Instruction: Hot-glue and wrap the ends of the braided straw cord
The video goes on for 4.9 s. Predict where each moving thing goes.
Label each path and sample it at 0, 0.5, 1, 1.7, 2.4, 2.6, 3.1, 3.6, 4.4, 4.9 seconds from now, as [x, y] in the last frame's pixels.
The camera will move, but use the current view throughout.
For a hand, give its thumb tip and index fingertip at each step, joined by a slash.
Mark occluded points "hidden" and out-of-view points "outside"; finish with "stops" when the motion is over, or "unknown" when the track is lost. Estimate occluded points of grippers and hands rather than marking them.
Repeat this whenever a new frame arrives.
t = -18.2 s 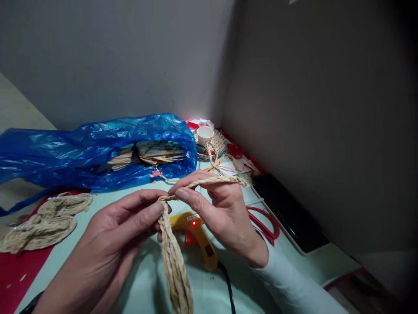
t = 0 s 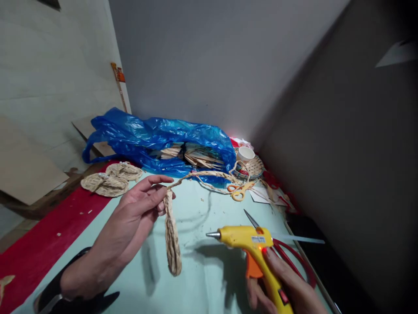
braided straw coil with trailing cord: [171, 233] [178, 248] [182, 253] [185, 245] [184, 249] [185, 250] [187, 248] [184, 244] [184, 238] [195, 217]
yellow hot glue gun: [253, 243] [244, 248] [248, 247] [252, 244] stops
left hand: [174, 190]/[171, 181] [183, 198]/[180, 193] [188, 205]/[184, 201] [190, 204]/[183, 203] [190, 205]/[187, 207] [188, 206]/[187, 208] [187, 203]/[186, 203] [187, 201]/[184, 201] [184, 202]/[181, 200] [180, 192]/[178, 187]
right hand: [258, 241]/[248, 303] [246, 250]/[248, 282] [224, 221]/[216, 203] [205, 229]/[201, 262] [202, 235]/[186, 244] [200, 235]/[186, 241] [203, 249]/[186, 224] [206, 253]/[187, 229] [202, 239]/[189, 228] [208, 222]/[203, 204]

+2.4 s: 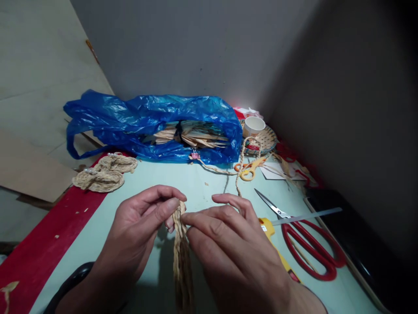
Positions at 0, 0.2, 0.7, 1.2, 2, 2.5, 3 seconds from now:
braided straw coil with trailing cord: [181, 255] [182, 255] [186, 252] [182, 246] [182, 238] [193, 212] [199, 207]
left hand: [185, 197]/[183, 199] [184, 198]/[183, 200] [183, 194]/[182, 195] [182, 193]/[180, 192] [179, 194]/[176, 190] [170, 183]/[169, 176] [189, 196]/[188, 190]
right hand: [203, 235]/[184, 246] [201, 234]/[184, 243] [206, 250]/[181, 224] [211, 253]/[182, 229] [205, 237]/[187, 226] [211, 216]/[202, 195] [206, 213]/[198, 209]

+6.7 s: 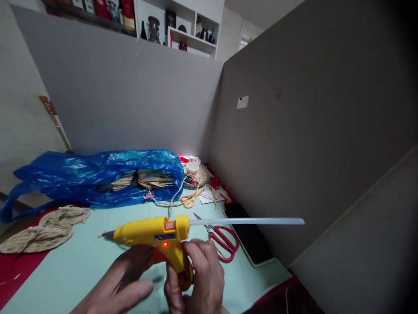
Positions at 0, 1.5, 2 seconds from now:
yellow hot glue gun: [160, 237] hidden [139, 249]
right hand: [178, 265]/[182, 241] [190, 254]/[193, 280] [175, 266]/[185, 237]

